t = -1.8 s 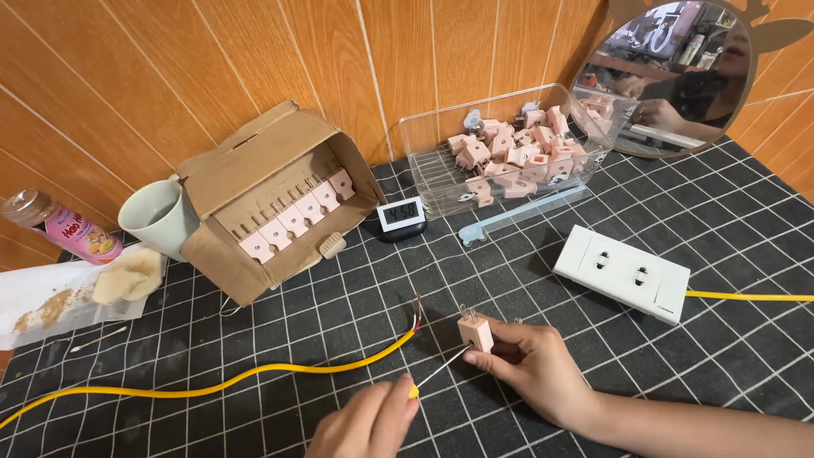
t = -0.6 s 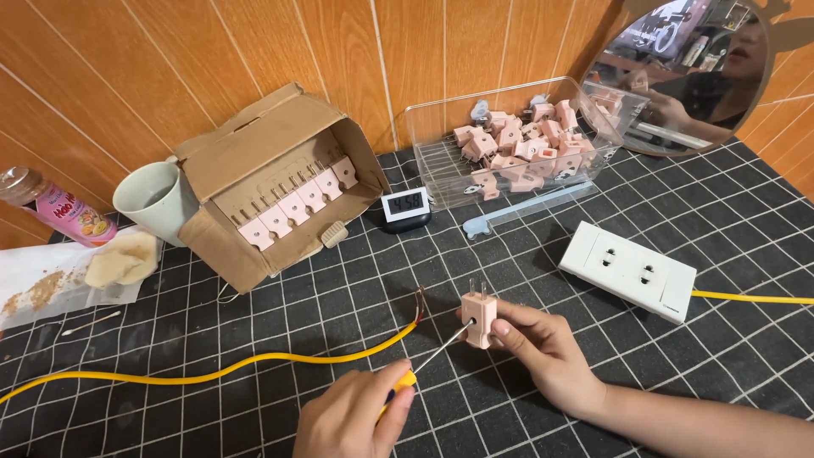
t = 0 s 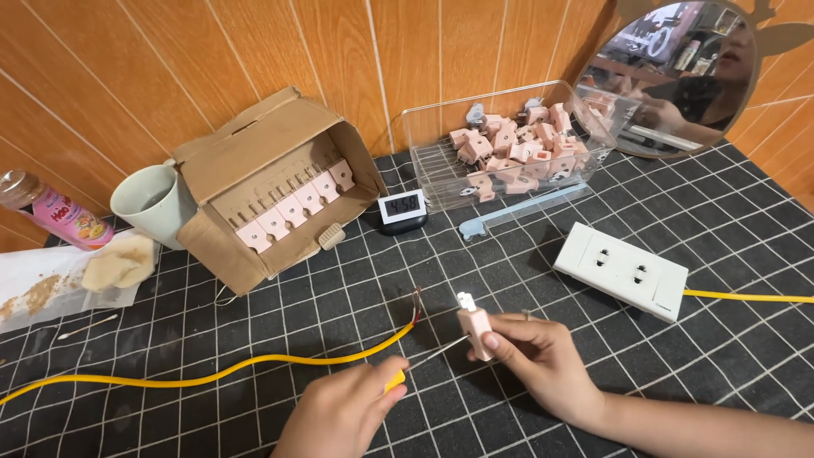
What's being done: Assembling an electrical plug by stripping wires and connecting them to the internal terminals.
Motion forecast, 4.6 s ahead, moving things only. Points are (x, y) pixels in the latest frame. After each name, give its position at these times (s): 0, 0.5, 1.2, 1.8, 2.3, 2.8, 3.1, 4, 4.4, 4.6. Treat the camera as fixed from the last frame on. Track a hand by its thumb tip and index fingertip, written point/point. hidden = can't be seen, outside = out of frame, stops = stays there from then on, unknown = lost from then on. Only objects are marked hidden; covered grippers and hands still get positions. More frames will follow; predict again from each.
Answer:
yellow and blue screwdriver: (404, 371) (417, 392) (413, 370) (414, 375) (418, 383) (408, 363) (420, 378) (410, 382) (413, 383) (409, 366)
pink two-pin plug: (477, 329) (479, 339) (475, 312) (482, 307) (476, 311) (481, 315) (474, 326) (478, 332) (470, 331) (478, 313)
left hand: (403, 393)/(405, 368) (413, 396)/(446, 411) (425, 392)/(416, 357) (397, 390)/(411, 363) (411, 396)/(414, 369) (396, 373)/(415, 363) (420, 395)/(412, 367) (410, 394)/(406, 376) (420, 399)/(406, 375) (388, 362)/(399, 351)
right hand: (483, 340)/(466, 344) (490, 369)/(489, 325) (490, 315)/(462, 310) (503, 306)/(465, 295) (493, 316)/(462, 298) (489, 336)/(470, 304) (480, 333)/(460, 321) (483, 353)/(466, 328) (477, 344)/(460, 331) (483, 332)/(470, 294)

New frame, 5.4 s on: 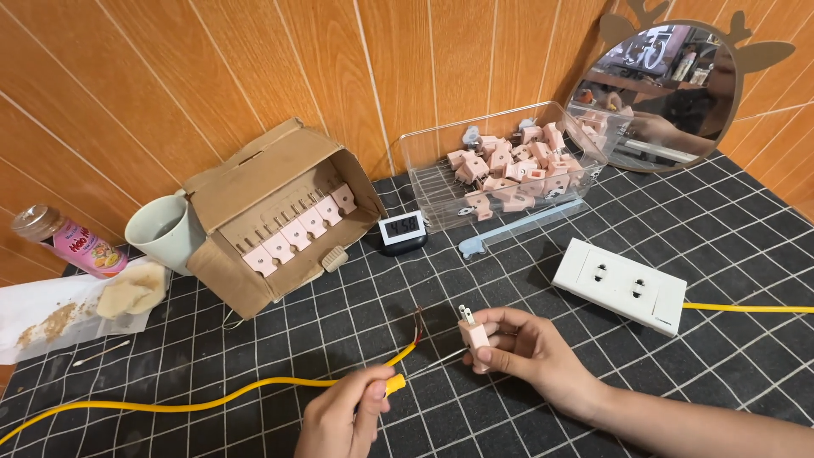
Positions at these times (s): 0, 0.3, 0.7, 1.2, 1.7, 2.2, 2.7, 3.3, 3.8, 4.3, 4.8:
pink two-pin plug: (474, 340) (475, 342) (474, 345) (475, 343) (477, 340) (476, 342) (496, 325) (460, 412) (343, 337) (274, 250) (253, 242)
left hand: (379, 383)/(394, 375) (383, 392)/(380, 351) (384, 393)/(387, 360) (392, 389)/(395, 377) (402, 393)/(410, 385) (392, 398)/(390, 359) (406, 390)/(408, 368) (435, 423)/(434, 383) (340, 353)/(338, 330) (273, 265)/(270, 244) (246, 245)/(252, 247)
right hand: (479, 356)/(468, 322) (478, 357)/(466, 324) (478, 360)/(465, 327) (479, 356)/(466, 324) (481, 352)/(468, 321) (479, 354)/(466, 324) (492, 346)/(496, 313) (476, 432)/(473, 399) (461, 425)/(444, 377) (463, 418)/(446, 389) (463, 418)/(449, 401)

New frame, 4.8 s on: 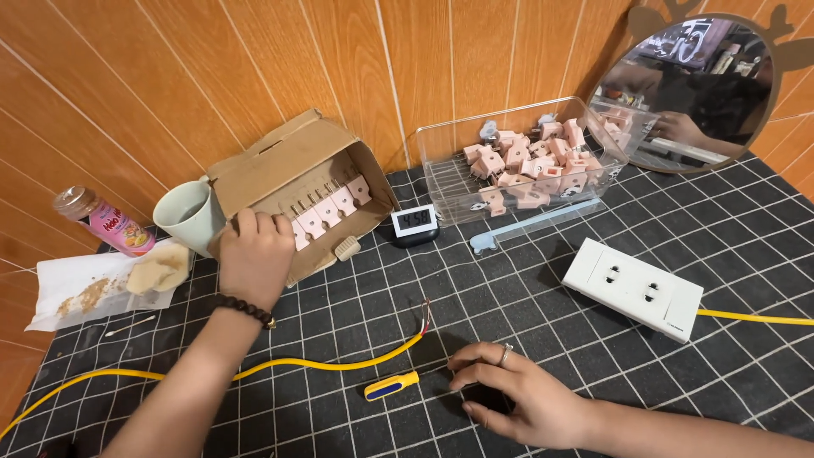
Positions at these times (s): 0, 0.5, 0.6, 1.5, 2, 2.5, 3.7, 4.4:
yellow and blue screwdriver: (411, 378) (411, 378) (411, 378) (411, 378) (416, 376) (410, 377) (427, 376) (432, 380)
pink two-pin plug: (272, 229) (256, 222) stops
yellow electrical cable: (246, 373) (246, 373) (246, 373) (246, 373) (246, 373) (217, 386) (186, 360) (186, 360)
left hand: (265, 231)/(271, 234) (287, 226)/(284, 233) (297, 223)/(281, 223) (311, 229)/(289, 201) (417, 378)/(413, 350) (398, 386)/(409, 382) (427, 387)/(423, 375) (432, 391)/(438, 375)
right hand: (465, 408)/(453, 391) (467, 408)/(453, 392) (467, 408)/(453, 394) (467, 411)/(456, 403) (463, 409)/(454, 403) (469, 154)/(496, 140) (520, 336)/(483, 313) (528, 337)/(488, 327)

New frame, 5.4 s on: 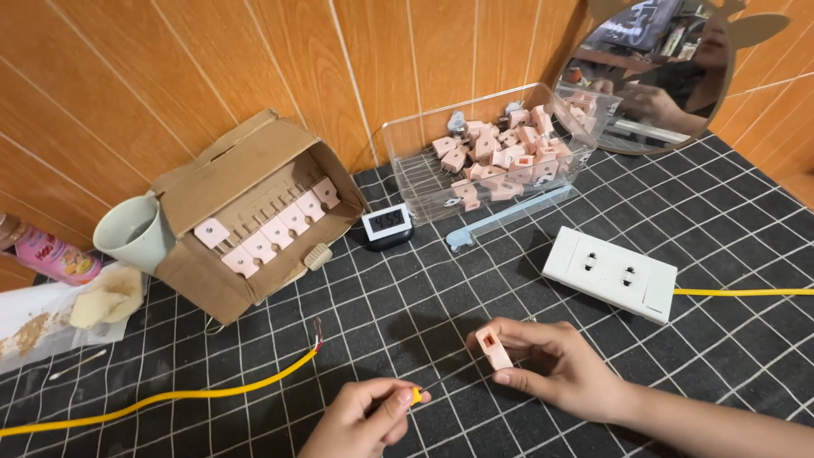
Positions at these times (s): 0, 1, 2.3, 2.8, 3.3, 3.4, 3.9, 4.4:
yellow and blue screwdriver: (418, 393) (397, 378) (431, 396) (413, 371) (416, 373) (414, 377) (414, 380) (415, 386)
left hand: (411, 394)/(431, 400) (383, 402)/(388, 362) (418, 413)/(429, 388) (392, 391)/(409, 360) (397, 391)/(407, 356) (398, 387)/(414, 367) (396, 390)/(410, 371) (392, 387)/(412, 378)
right hand: (493, 381)/(473, 337) (510, 338)/(472, 317) (495, 362)/(472, 325) (494, 370)/(477, 320) (500, 373)/(486, 318) (502, 377)/(487, 321) (498, 374)/(481, 323) (493, 371)/(476, 327)

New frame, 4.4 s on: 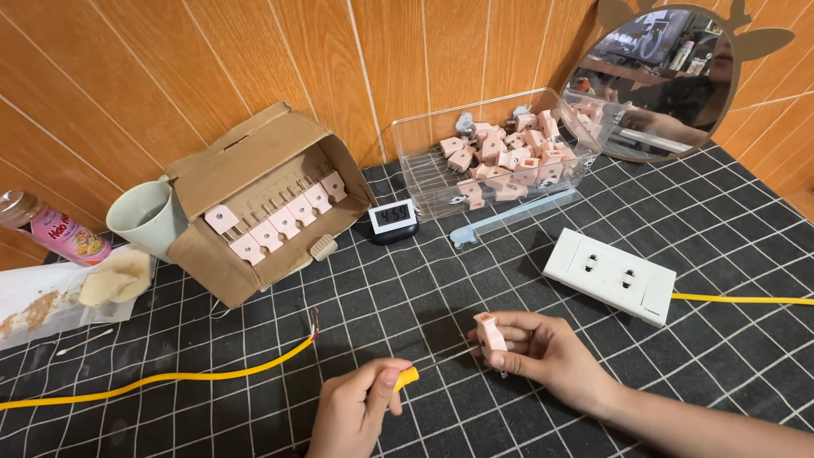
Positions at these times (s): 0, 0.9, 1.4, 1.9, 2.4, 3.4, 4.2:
yellow and blue screwdriver: (415, 373) (413, 370) (414, 365) (411, 366) (425, 380) (429, 382) (406, 374)
pink two-pin plug: (491, 337) (490, 339) (490, 336) (500, 327) (501, 323) (498, 325) (489, 331)
left hand: (392, 373)/(411, 366) (402, 377)/(407, 353) (403, 379)/(413, 352) (405, 376)/(409, 357) (420, 384)/(422, 370) (421, 387)/(427, 369) (390, 380)/(411, 369)
right hand: (491, 362)/(475, 319) (490, 357)/(473, 325) (490, 359)/(475, 321) (495, 349)/(497, 313) (493, 339)/(477, 312) (493, 343)/(476, 313) (502, 338)/(470, 311)

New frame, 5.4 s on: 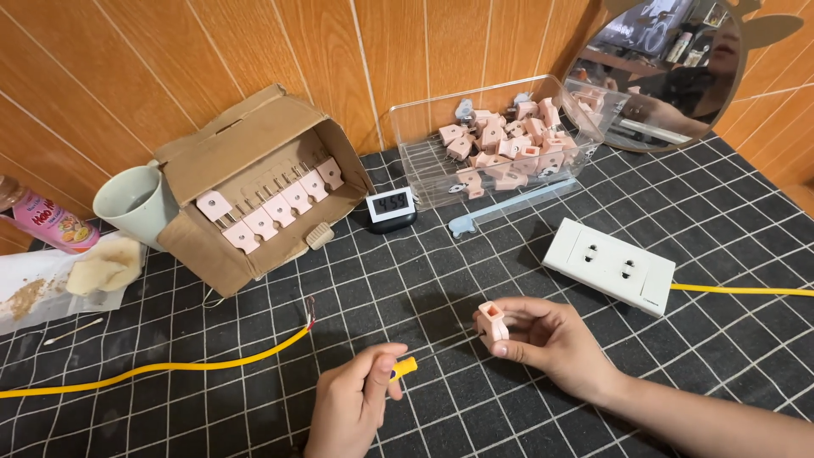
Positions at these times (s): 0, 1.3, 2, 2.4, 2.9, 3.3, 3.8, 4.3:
yellow and blue screwdriver: (413, 364) (393, 342) (396, 350) (388, 341) (390, 342) (389, 343) (389, 342) (383, 339)
pink two-pin plug: (492, 326) (467, 305) (486, 291) (503, 278) (527, 247) (493, 276) (502, 254) (459, 287)
pink plug casing half: hidden hidden (462, 309) (475, 298) (495, 253) (481, 262) (465, 274) hidden
left hand: (386, 360)/(404, 350) (385, 355)/(393, 332) (393, 359)/(391, 341) (383, 350)/(383, 333) (386, 353)/(384, 335) (385, 355)/(383, 335) (384, 353)/(385, 337) (377, 350)/(378, 335)
right hand: (494, 354)/(484, 308) (467, 323)/(457, 291) (472, 311)/(458, 278) (478, 295)/(477, 282) (501, 263)/(500, 247) (484, 285)/(480, 271) (481, 268)/(477, 222) (462, 311)/(471, 295)

